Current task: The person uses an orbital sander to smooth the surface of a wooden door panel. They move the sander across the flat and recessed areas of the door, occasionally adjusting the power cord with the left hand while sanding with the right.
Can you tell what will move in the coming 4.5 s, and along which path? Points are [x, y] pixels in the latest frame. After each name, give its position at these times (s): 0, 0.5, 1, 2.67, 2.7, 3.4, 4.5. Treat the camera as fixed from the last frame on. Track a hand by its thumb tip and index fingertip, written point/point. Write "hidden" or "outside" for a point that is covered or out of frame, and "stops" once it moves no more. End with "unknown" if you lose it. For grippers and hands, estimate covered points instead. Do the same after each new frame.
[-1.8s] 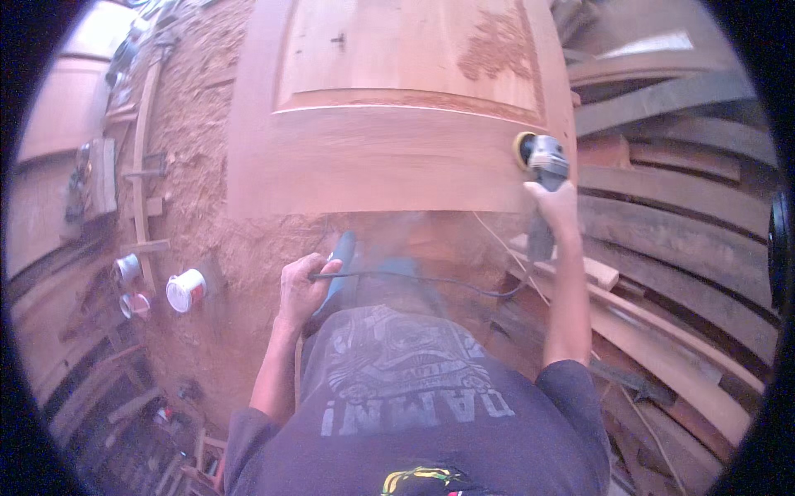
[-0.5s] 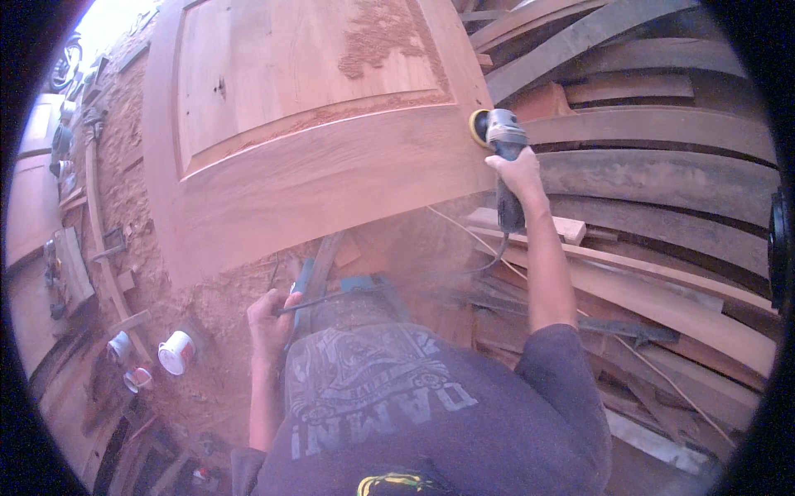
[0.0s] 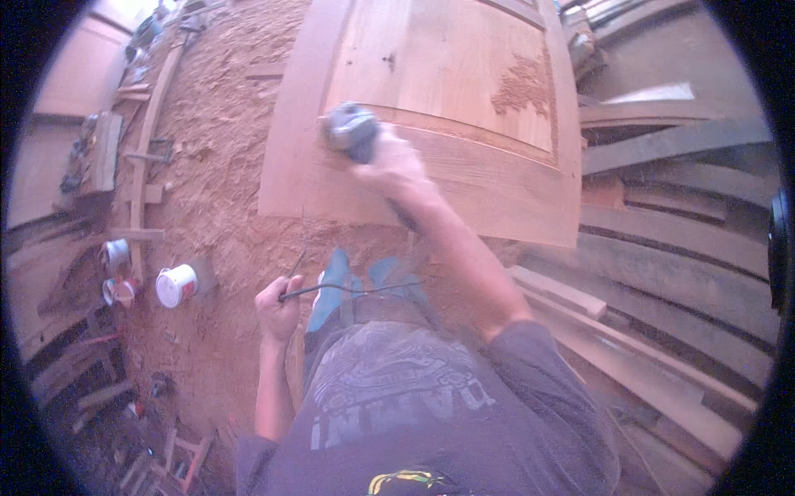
grey electric sander with yellow disc: [360, 141] [478, 175] [570, 208] [440, 171] [441, 172] [448, 142] [512, 168]
black power cord: [348, 290] [384, 290] [442, 294] [343, 281] [342, 281] [351, 234] [364, 229]
left hand: [299, 277]/[292, 292] [312, 267]/[299, 284] [378, 280]/[362, 285] [270, 259]/[267, 276] [264, 257]/[261, 273] [290, 195]/[285, 199] [301, 189]/[292, 164]
right hand: [355, 170]/[382, 142] [467, 192]/[492, 176] [556, 214]/[570, 211] [430, 186]/[461, 171] [425, 187]/[457, 173] [438, 160]/[465, 152] [499, 176]/[518, 175]

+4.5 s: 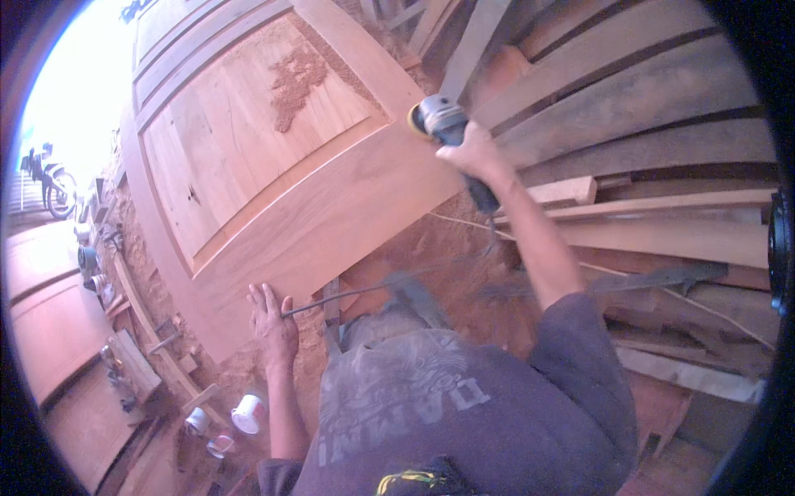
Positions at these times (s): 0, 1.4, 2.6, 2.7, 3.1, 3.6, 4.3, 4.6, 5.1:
grey electric sander with yellow disc: [452, 131] [413, 210] [528, 230] [528, 239] [516, 244] [457, 223] [430, 218] [497, 175] [474, 171]
black power cord: [366, 290] hidden [507, 336] [508, 340] [504, 353] [489, 326] [481, 318] [498, 296] [487, 289]
right hand: [445, 150]/[463, 132] [417, 231]/[436, 203] [512, 243]/[517, 233] [511, 251]/[518, 241] [499, 259]/[514, 242] [453, 246]/[472, 219] [429, 242]/[446, 211] [482, 199]/[498, 183] [469, 191]/[485, 165]

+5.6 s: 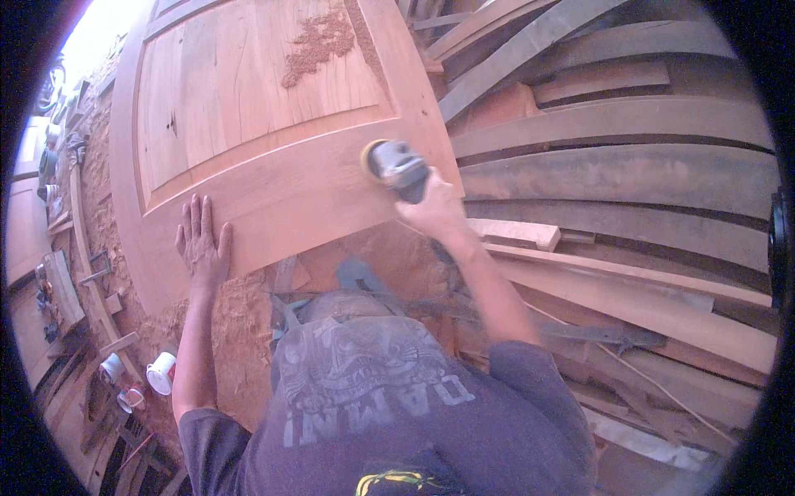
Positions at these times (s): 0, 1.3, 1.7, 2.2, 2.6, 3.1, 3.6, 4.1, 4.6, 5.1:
grey electric sander with yellow disc: [407, 179] [377, 146] [475, 147] [459, 215] [291, 256] [215, 293] [271, 276] [285, 274] [275, 290] [168, 310]
black power cord: hidden hidden [463, 265] [337, 301] [288, 329] [256, 373] [359, 368] [345, 383] [287, 384] [208, 381]
right hand: [400, 201]/[424, 176] [374, 172]/[396, 150] [458, 155]/[470, 153] [450, 216]/[451, 214] [281, 282]/[295, 247] [222, 317]/[236, 284] [266, 303]/[291, 268] [278, 301]/[307, 270] [260, 310]/[292, 283] [164, 324]/[176, 310]

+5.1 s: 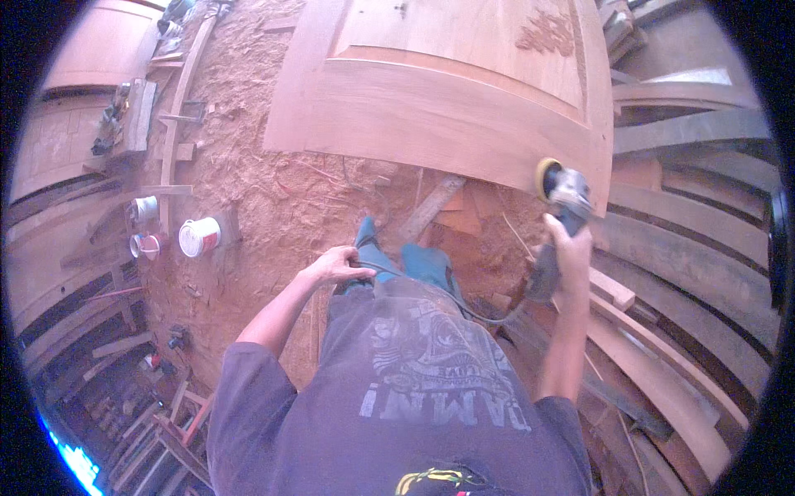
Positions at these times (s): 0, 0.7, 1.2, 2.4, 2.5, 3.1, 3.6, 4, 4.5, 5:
grey electric sander with yellow disc: [566, 213] [398, 159] [516, 197] [363, 124] [342, 116] [486, 165] [572, 212] [571, 200] [354, 112] [511, 167]
black power cord: [435, 289] [382, 280] [421, 289] [359, 246] [353, 242] [391, 264] [442, 280] [426, 264] [360, 243] [403, 263]
left hand: [372, 274]/[354, 266] [313, 277]/[303, 280] [350, 256]/[334, 255] [287, 269]/[281, 277] [281, 273]/[276, 283] [304, 242]/[297, 246] [355, 247]/[346, 244] [331, 246]/[323, 248] [281, 270]/[277, 280] [311, 240]/[309, 240]
right hand: [548, 218]/[554, 215] [392, 187]/[424, 166] [501, 214]/[530, 203] [351, 153]/[381, 125] [334, 146]/[366, 120] [473, 184]/[502, 173] [557, 219]/[576, 212] [555, 200]/[558, 200] [351, 140]/[380, 118] [497, 184]/[526, 174]

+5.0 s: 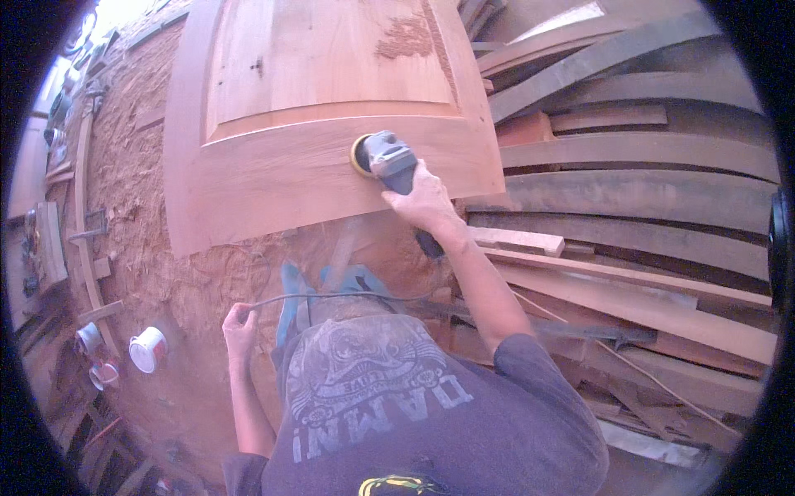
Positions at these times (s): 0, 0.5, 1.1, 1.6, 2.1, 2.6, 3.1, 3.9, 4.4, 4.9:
grey electric sander with yellow disc: [396, 170] [479, 175] [318, 156] [301, 163] [422, 163] [483, 173] [478, 161] [311, 151] [422, 149] [493, 157]
black power cord: [342, 294] [388, 287] [316, 291] [320, 293] [359, 290] [392, 287] [364, 273] [318, 287] [358, 285] [408, 275]
left hand: [254, 308]/[252, 308] [292, 296]/[288, 296] [241, 326]/[240, 331] [245, 330]/[245, 336] [269, 303]/[265, 302] [295, 297]/[289, 297] [274, 301]/[271, 305] [247, 334]/[248, 339] [270, 309]/[269, 308] [313, 297]/[306, 295]
right hand: [388, 193]/[414, 169] [466, 187]/[484, 174] [309, 181]/[326, 147] [300, 191]/[324, 160] [415, 184]/[437, 164] [471, 184]/[490, 170] [456, 165]/[461, 164] [309, 182]/[335, 151] [414, 171]/[436, 150] [480, 171]/[494, 161]

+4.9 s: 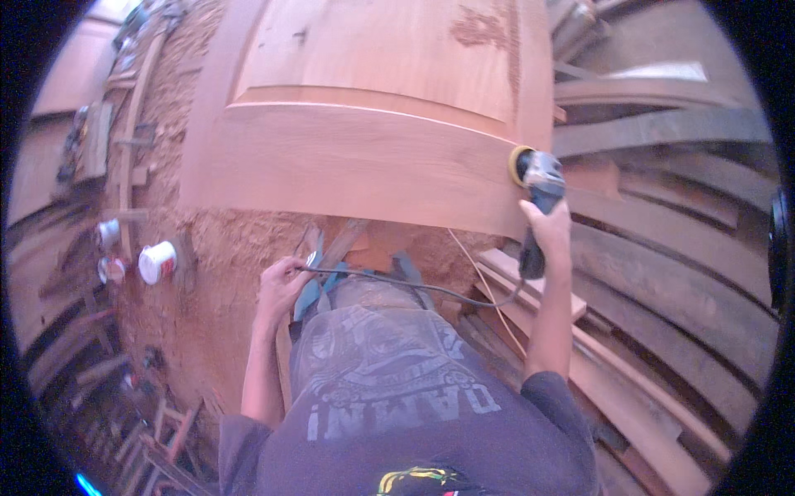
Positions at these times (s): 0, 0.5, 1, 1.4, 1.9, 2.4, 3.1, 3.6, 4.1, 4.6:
grey electric sander with yellow disc: [543, 192] [380, 110] [236, 170] [252, 105] [353, 55] [532, 267] [567, 320] [616, 264] [637, 181] [589, 110]
black power cord: [410, 284] [349, 262] [329, 253] [325, 231] [321, 250] [273, 179] [396, 203] [402, 194] [418, 227] [489, 261]
left hand: [308, 272]/[303, 268] [267, 294]/[263, 291] [270, 314]/[267, 313] [265, 299]/[260, 298] [230, 303]/[229, 312] [126, 42]/[126, 41] [397, 146]/[382, 127] [405, 154]/[392, 137] [385, 203]/[379, 180] [453, 226]/[452, 235]
right hand: [524, 203]/[543, 197] [370, 137]/[376, 105] [248, 189]/[251, 155] [260, 123]/[258, 89] [336, 62]/[350, 65] [527, 255]/[527, 251] [554, 320]/[564, 312] [616, 256]/[610, 251] [638, 174]/[626, 166] [586, 118]/[579, 112]

